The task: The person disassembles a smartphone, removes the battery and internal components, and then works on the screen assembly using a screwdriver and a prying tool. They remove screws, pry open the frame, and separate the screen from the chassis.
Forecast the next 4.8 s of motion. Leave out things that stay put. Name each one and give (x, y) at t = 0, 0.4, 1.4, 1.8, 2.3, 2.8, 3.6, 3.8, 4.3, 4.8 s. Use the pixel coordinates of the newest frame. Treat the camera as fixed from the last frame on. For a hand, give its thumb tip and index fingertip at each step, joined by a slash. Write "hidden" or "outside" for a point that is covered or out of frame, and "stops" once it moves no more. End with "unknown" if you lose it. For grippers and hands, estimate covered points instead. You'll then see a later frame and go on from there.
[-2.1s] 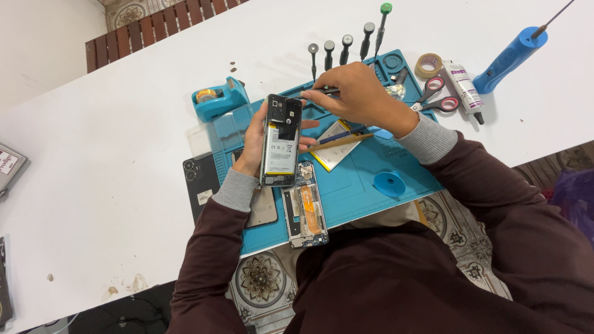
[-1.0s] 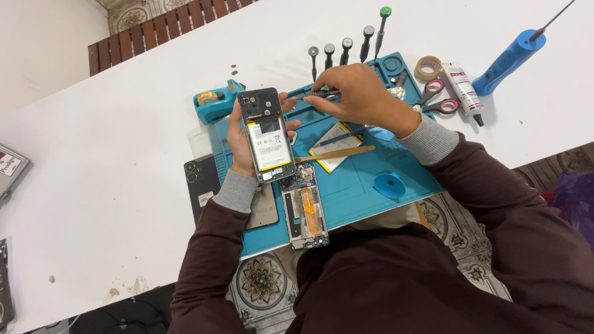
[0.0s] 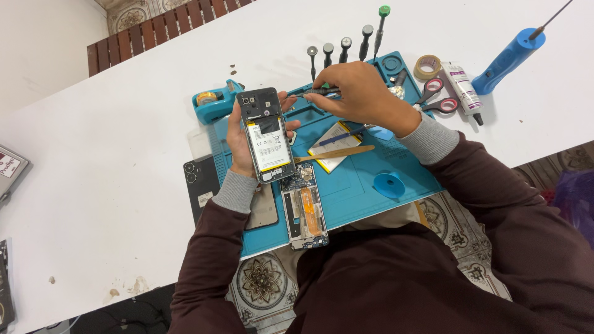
black opened smartphone with white battery: (265, 135) (268, 135) (267, 137) (268, 136) (267, 136) (267, 136) (268, 136) (269, 137) (278, 143) (280, 143)
left hand: (231, 104)/(282, 92) (232, 104)/(282, 93) (234, 104)/(285, 95) (235, 104)/(286, 95) (232, 103)/(284, 93) (232, 103)/(284, 93) (235, 103)/(285, 95) (236, 104)/(285, 95) (258, 105)/(296, 96) (261, 105)/(300, 99)

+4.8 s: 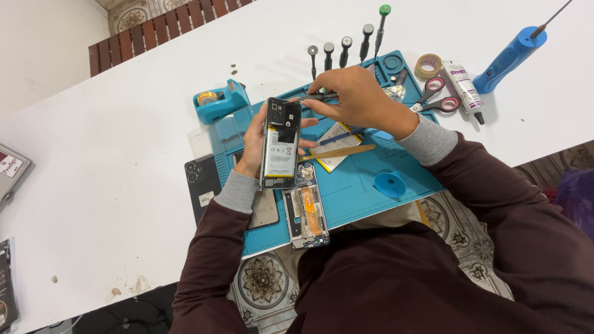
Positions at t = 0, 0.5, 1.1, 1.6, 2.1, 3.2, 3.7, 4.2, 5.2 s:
dark gray precision screwdriver: (319, 96) (318, 99) (317, 102) (316, 101) (317, 102) (317, 102) (317, 101) (325, 98) (333, 117)
right hand: (308, 105)/(312, 95) (307, 109)/(312, 97) (309, 113)/(313, 97) (308, 116)/(313, 97) (310, 112)/(311, 93) (315, 114)/(314, 93) (307, 112)/(316, 98) (311, 108)/(322, 98) (326, 133)/(334, 119)

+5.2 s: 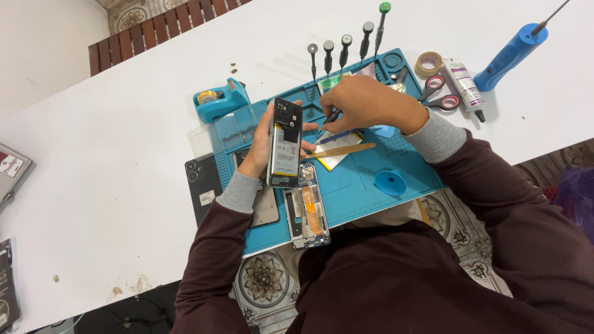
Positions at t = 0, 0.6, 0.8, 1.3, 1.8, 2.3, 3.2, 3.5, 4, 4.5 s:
dark gray precision screwdriver: (333, 116) (335, 107) (335, 106) (335, 106) (333, 106) (322, 94) (305, 99) (306, 102) stops
right hand: (326, 131)/(334, 117) (325, 120)/(338, 107) (325, 120)/(338, 107) (324, 119)/(337, 106) (323, 119)/(334, 106) (319, 104)/(317, 90) (307, 110)/(300, 94) (307, 113)/(302, 98) (306, 115)/(298, 100) (306, 116)/(298, 101)

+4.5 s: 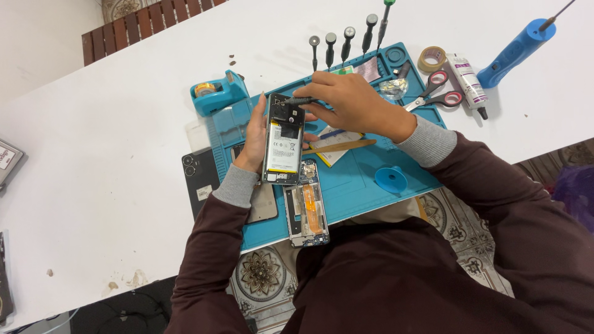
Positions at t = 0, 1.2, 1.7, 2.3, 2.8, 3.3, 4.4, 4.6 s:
left hand: (259, 97)/(306, 105) (260, 97)/(307, 107) (257, 101)/(296, 91) (261, 102)/(299, 95) (258, 100)/(298, 94) (247, 98)/(298, 94) (250, 103)/(292, 89) (252, 102)/(294, 89)
right hand: (306, 110)/(298, 95) (303, 112)/(300, 96) (302, 118)/(300, 95) (297, 113)/(305, 100) (298, 118)/(299, 96) (297, 110)/(303, 94) (298, 118)/(294, 99) (300, 122)/(298, 97)

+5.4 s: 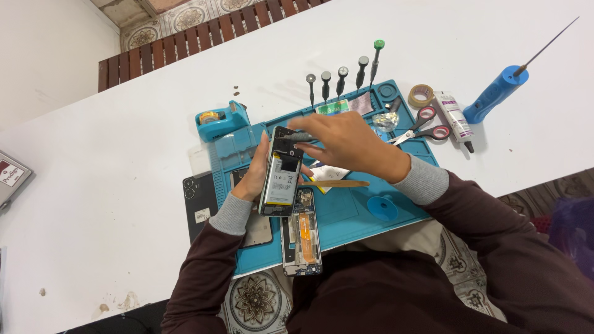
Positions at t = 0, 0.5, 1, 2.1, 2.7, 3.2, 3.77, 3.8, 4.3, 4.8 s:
black opened smartphone with white battery: (281, 172) (282, 171) (280, 170) (276, 170) (273, 171) (276, 169) (196, 186) (191, 191) (186, 212) (187, 212)
dark gray precision screwdriver: (303, 137) (304, 140) (302, 138) (302, 138) (296, 139) (299, 137) (389, 106) (408, 102) hidden hidden
left hand: (263, 131)/(308, 136) (263, 136)/(295, 124) (259, 132)/(294, 121) (260, 135)/(288, 122) (254, 133)/(290, 132) (267, 133)/(291, 120) (172, 161)/(195, 154) (165, 165)/(187, 160) (173, 183)/(174, 191) (197, 188)/(163, 187)
right hand: (297, 150)/(295, 128) (296, 151)/(298, 137) (294, 149)/(304, 138) (288, 146)/(301, 140) (285, 155)/(290, 132) (292, 145)/(300, 135) (374, 182)/(357, 147) (387, 198)/(360, 169) (532, 269)/(539, 289) (526, 285)/(506, 268)

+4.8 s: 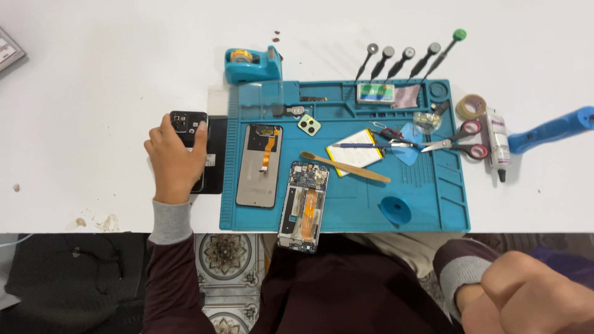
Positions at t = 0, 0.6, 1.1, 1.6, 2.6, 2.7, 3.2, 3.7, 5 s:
dark gray precision screwdriver: hidden (522, 306) (441, 146) (383, 149) (379, 279) (395, 247) hidden hidden (317, 122)
phone chassis with orange flex cable: (303, 206) (303, 206) (303, 206) (305, 201) (281, 105) (279, 78) (278, 56) (264, 55) (269, 66)
left hand: (203, 130)/(167, 117) (244, 162)/(205, 132) (277, 177)/(233, 144) (333, 228)/(285, 190) (276, 126)/(285, 100) (265, 94)/(292, 78) (259, 65)/(296, 52) (249, 71)/(280, 50) (255, 76)/(285, 55)
right hand: (531, 332)/(512, 309) (452, 300)/(468, 236) (366, 202)/(374, 157) (351, 197)/(349, 171) outside/(369, 317) outside/(375, 300) outside/(429, 320) (378, 194)/(389, 186) (477, 24)/(448, 33)

